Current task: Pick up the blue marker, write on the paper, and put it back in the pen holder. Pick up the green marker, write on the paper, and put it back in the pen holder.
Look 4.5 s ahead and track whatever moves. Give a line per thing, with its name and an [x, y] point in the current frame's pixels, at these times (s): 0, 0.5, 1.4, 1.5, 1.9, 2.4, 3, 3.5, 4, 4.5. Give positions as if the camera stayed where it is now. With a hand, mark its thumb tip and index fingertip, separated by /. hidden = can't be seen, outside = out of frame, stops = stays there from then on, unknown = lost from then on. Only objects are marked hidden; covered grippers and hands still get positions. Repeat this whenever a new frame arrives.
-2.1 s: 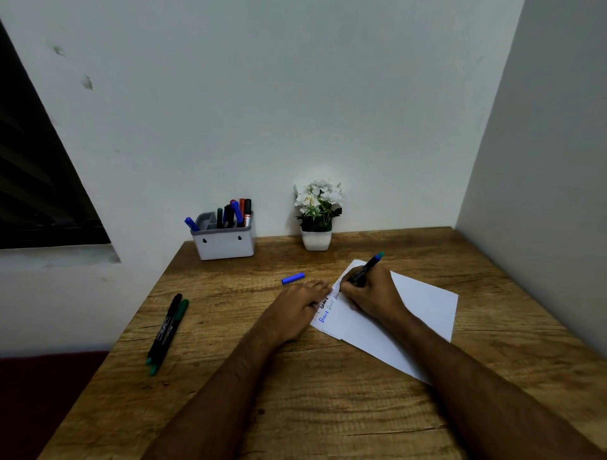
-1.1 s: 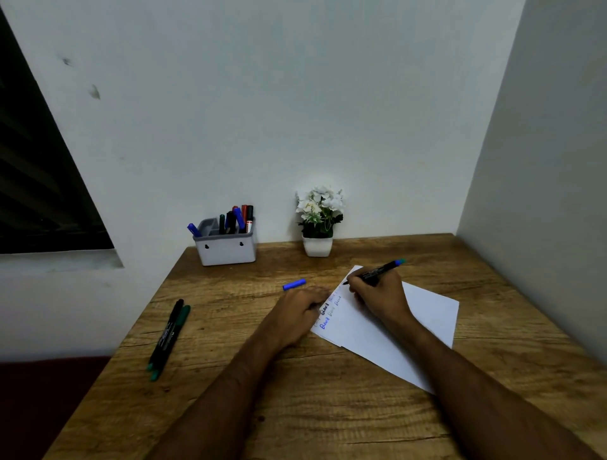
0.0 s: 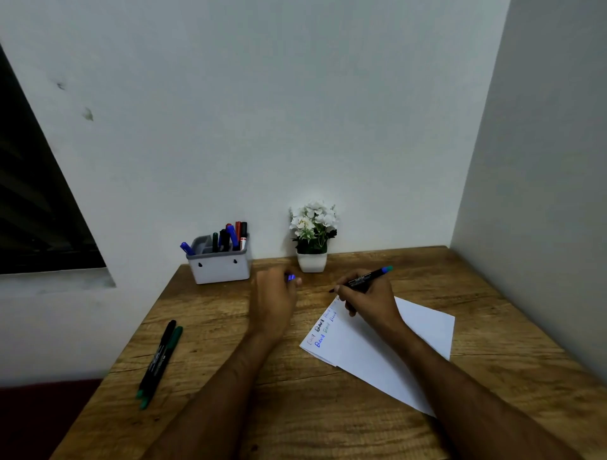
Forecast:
blue marker: [364, 279] [332, 293] [310, 294] [305, 293] [257, 283] [196, 233] [216, 245] stops
blue marker cap: [291, 278] [288, 296] [275, 295] [271, 295] [224, 276] [182, 217] [217, 239] stops
green marker: [162, 366] [162, 366] [162, 366] [162, 366] [162, 366] hidden hidden hidden hidden [206, 355]
green marker cap: [175, 336] [175, 336] [175, 336] [175, 336] [175, 336] hidden hidden hidden hidden [211, 325]
left hand: [297, 278]/[296, 277] [284, 299]/[282, 292] [266, 290]/[262, 294] [261, 292]/[256, 295] [235, 284]/[214, 274] [184, 229]/[179, 220] [193, 237]/[194, 229] [188, 276]/[186, 272] [174, 322]/[183, 320] [213, 311]/[210, 306]
right hand: [338, 288]/[339, 287] [312, 294]/[301, 291] [293, 294]/[288, 297] [287, 294]/[283, 296] [250, 301]/[255, 286] [250, 289]/[245, 280] [258, 289]/[251, 284] [255, 298]/[248, 290] [253, 313]/[247, 306] [255, 312]/[249, 306]

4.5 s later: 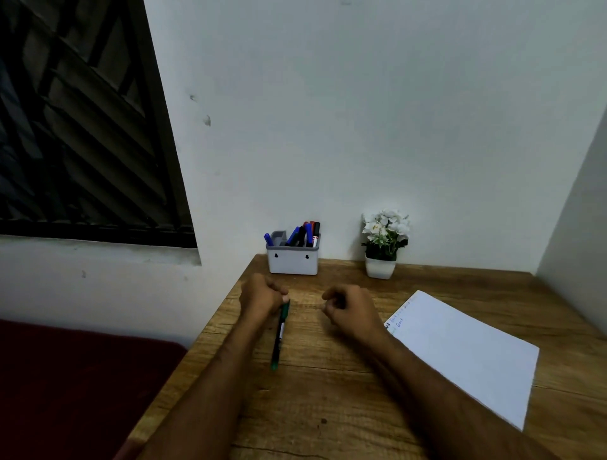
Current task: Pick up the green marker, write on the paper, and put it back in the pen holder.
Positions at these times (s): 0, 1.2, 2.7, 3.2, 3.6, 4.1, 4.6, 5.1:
green marker: [280, 334] [385, 315] [440, 302] stops
green marker cap: [285, 309] [322, 271] [354, 300] stops
left hand: [288, 297]/[286, 292] [329, 266]/[332, 263] [384, 324]/[395, 308] [384, 330]/[397, 311] stops
right hand: [326, 304]/[321, 298] [382, 306]/[376, 318] [423, 308]/[416, 306] [414, 313]/[413, 314] [410, 315]/[412, 317] [412, 314]/[416, 318] [414, 312]/[417, 316] [416, 311]/[421, 317]

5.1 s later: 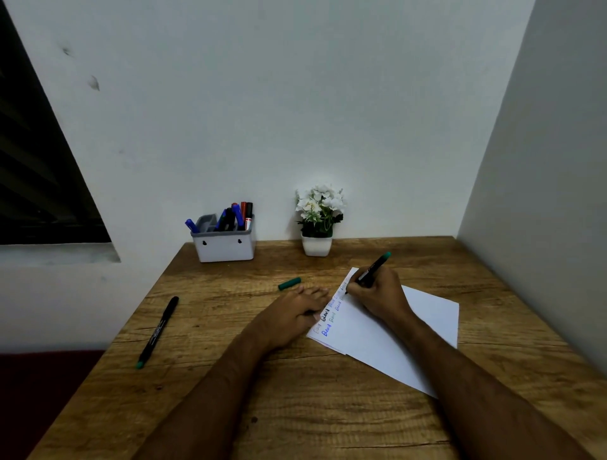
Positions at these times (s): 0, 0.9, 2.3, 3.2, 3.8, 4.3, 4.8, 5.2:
green marker: [370, 271] [374, 270] [339, 276] [312, 278] [230, 255] [194, 213] [202, 211] [216, 221]
green marker cap: [289, 283] [289, 283] [290, 279] [282, 276] [199, 243] [182, 194] [199, 200] [218, 216]
left hand: [319, 311]/[332, 291] [319, 314]/[331, 291] [289, 275]/[286, 271] [277, 279]/[269, 275] [214, 248]/[191, 236] [181, 202]/[178, 188] [192, 202]/[196, 194] [195, 217]/[199, 219]
right hand: [351, 287]/[356, 292] [355, 280]/[359, 288] [321, 271]/[312, 268] [298, 272]/[296, 280] [236, 277]/[244, 262] [241, 266]/[241, 253] [243, 272]/[240, 259] [247, 273]/[243, 261]

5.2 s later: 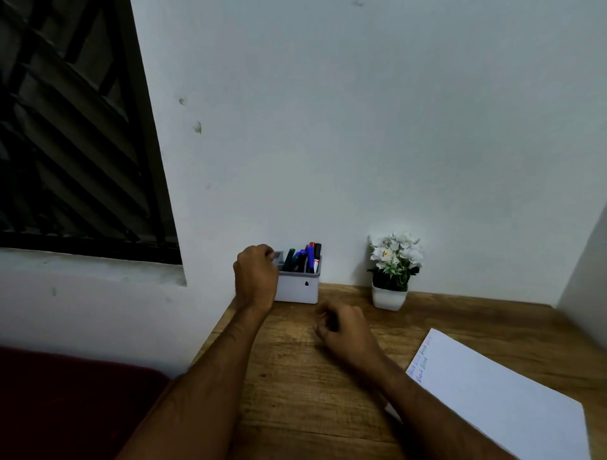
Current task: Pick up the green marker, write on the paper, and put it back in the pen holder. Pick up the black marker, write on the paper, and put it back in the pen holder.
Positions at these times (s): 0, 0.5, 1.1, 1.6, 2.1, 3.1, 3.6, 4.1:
black marker with green end: hidden hidden hidden [366, 356] [406, 340] [493, 331] [478, 342] [467, 341]
black marker cap: hidden hidden hidden [345, 327] [382, 327] [368, 338] [361, 342] [361, 342]
left hand: [271, 256]/[274, 259] [260, 299]/[259, 297] [255, 334]/[258, 332] [336, 313]/[339, 314] [379, 327]/[389, 325] [400, 357]/[411, 354] [409, 373]/[420, 350] [409, 373]/[419, 351]
right hand: [317, 323]/[314, 309] [309, 328]/[305, 315] [314, 341]/[312, 327] [356, 336]/[362, 338] [388, 335]/[396, 356] [461, 330]/[455, 333] [443, 351]/[438, 348] [440, 355]/[438, 356]

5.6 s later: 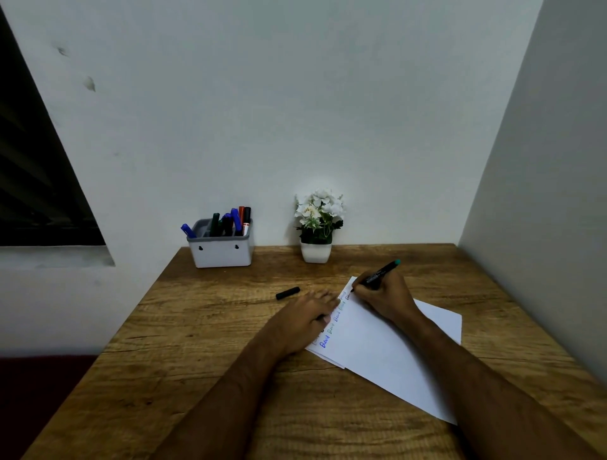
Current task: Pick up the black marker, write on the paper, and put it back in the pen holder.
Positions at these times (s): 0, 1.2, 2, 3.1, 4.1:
black marker with green end: [377, 275] [380, 275] [369, 293] [358, 274] [321, 273]
black marker cap: [287, 293] [287, 293] hidden hidden [292, 273]
white paper with writing: [384, 340] [384, 342] [343, 368] [334, 355] [334, 355]
left hand: [328, 312]/[340, 294] [322, 310]/[336, 293] [297, 308]/[319, 301] [279, 282]/[290, 290] [293, 268]/[286, 269]
right hand: [359, 289]/[357, 291] [360, 287]/[358, 290] [350, 307]/[350, 311] [338, 282]/[335, 282] [303, 275]/[305, 270]

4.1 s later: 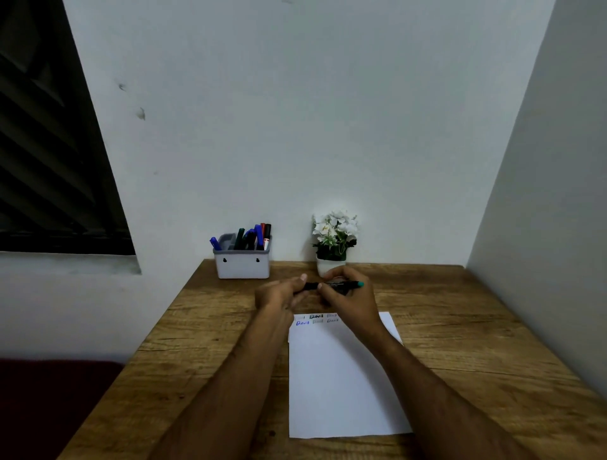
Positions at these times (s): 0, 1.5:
black marker with green end: [339, 285] [212, 223]
black marker cap: [310, 285] [206, 209]
left hand: [312, 280]/[305, 281] [208, 211]/[207, 208]
right hand: [321, 287]/[324, 282] [253, 270]/[256, 259]

